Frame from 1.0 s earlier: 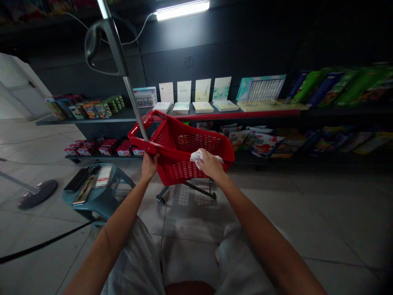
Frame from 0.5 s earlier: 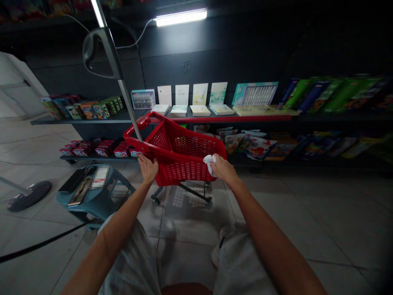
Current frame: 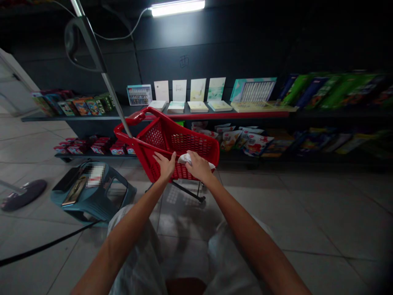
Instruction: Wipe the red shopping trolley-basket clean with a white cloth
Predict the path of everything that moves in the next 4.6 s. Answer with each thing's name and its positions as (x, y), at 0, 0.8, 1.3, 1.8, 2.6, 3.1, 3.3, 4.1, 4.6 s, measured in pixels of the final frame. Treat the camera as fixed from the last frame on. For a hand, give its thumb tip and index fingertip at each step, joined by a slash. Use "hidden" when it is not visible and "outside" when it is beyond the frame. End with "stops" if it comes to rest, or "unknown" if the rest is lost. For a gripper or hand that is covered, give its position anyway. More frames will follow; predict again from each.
red shopping trolley-basket: (169, 149) (165, 149) (171, 151) (179, 151) (186, 148) stops
white cloth: (187, 159) (195, 169) (205, 161) (219, 151) (199, 152) (177, 156) (192, 154) (209, 157) (177, 166)
left hand: (175, 153)/(156, 153) (171, 156)/(150, 152) (155, 155)/(153, 151) (156, 153)/(152, 151) (167, 154)/(163, 153) (168, 155)/(165, 152) stops
right hand: (187, 163)/(187, 152) (198, 171)/(194, 162) (207, 162)/(204, 156) (219, 155)/(222, 142) (188, 153)/(189, 147) (175, 161)/(177, 155) (190, 157)/(194, 151) (211, 153)/(211, 155) (181, 163)/(183, 162)

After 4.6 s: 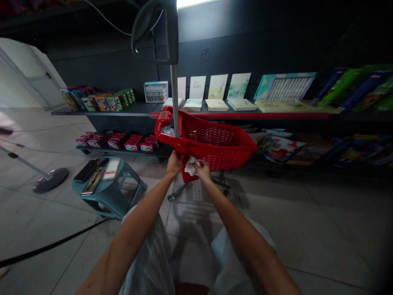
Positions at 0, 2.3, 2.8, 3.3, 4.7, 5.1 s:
red shopping trolley-basket: (204, 146) (199, 147) (199, 147) (197, 150) (195, 149) (193, 150)
white cloth: (192, 166) hidden (186, 171) (214, 169) (218, 156) (204, 159)
left hand: (182, 156)/(180, 152) (180, 155)/(176, 150) (176, 155)/(173, 151) (173, 155)/(169, 151) (174, 160)/(168, 158) (176, 161)/(172, 165)

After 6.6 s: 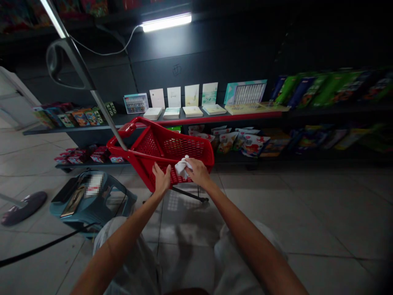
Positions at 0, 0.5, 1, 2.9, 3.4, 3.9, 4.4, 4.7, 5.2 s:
red shopping trolley-basket: (166, 156) (157, 157) (159, 158) (163, 162) (163, 162) (168, 159) (170, 159) (171, 157) (175, 157)
white cloth: (182, 167) (173, 176) (175, 178) (172, 195) (184, 184) (183, 185) (173, 184) (189, 176) (178, 178)
left hand: (169, 165)/(156, 162) (164, 164)/(143, 165) (165, 165)/(144, 165) unknown
right hand: (186, 167)/(184, 161) (177, 177)/(173, 171) (178, 179)/(176, 175) (175, 196)/(166, 192) (188, 186)/(182, 184) (184, 190)/(180, 183) (173, 190)/(168, 185) (191, 184)/(186, 182) (182, 190)/(174, 183)

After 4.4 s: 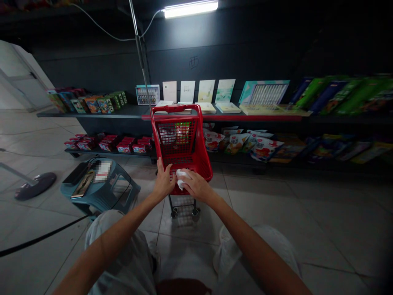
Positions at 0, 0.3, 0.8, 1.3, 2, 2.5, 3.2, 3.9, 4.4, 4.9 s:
white cloth: (182, 178) (198, 172) (187, 173) (191, 170) (184, 182) (179, 189) (216, 184) (196, 170) (195, 159) (188, 168)
left hand: (173, 175)/(172, 165) (176, 176)/(177, 176) (180, 182)/(178, 177) (177, 180)/(176, 177) (180, 177)/(179, 177) (179, 177)/(177, 178) (177, 177)/(177, 175) (174, 173)/(173, 180) (166, 171)/(164, 179) (158, 174)/(161, 176)
right hand: (182, 184)/(177, 179) (200, 180)/(195, 177) (190, 185)/(183, 177) (194, 184)/(185, 174) unknown

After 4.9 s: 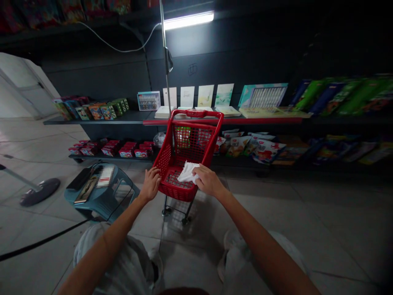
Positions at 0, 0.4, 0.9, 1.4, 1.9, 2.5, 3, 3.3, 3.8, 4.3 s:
red shopping trolley-basket: (187, 157) (189, 158) (192, 161) (194, 159) stops
white cloth: (189, 172) (183, 189) (172, 189) (181, 171) (185, 168) (200, 159) (233, 138) (237, 154) (221, 164) (201, 176)
left hand: (159, 179)/(162, 180) (160, 180)/(165, 181) (154, 175)/(156, 179) (151, 168)/(155, 170) (176, 186)/(173, 186) (177, 187)/(170, 189) (176, 187)/(169, 190) (177, 185)/(170, 188) (178, 183)/(171, 188) (175, 180)/(169, 186)
right hand: (197, 178)/(193, 177) (189, 194)/(185, 192) (177, 200)/(172, 195) (185, 181)/(179, 176) (184, 180)/(183, 174) (200, 165)/(195, 161) (231, 148)/(231, 144) (233, 154)/(236, 153) (216, 161)/(218, 161) (197, 176)/(198, 173)

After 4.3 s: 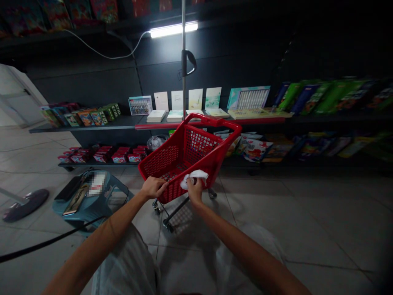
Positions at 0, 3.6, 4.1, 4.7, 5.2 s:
red shopping trolley-basket: (187, 161) (188, 161) (188, 160) (185, 162) (194, 166)
white cloth: (194, 178) (210, 177) (204, 178) (200, 159) (215, 152)
left hand: (168, 184)/(162, 190) (169, 185)/(163, 192) (170, 187)/(163, 191) (171, 187)/(165, 193) (176, 179)/(178, 169)
right hand: (190, 178)/(191, 176) (214, 169)/(215, 169) (205, 175)/(210, 172) (200, 162)/(199, 159) (216, 156)/(214, 152)

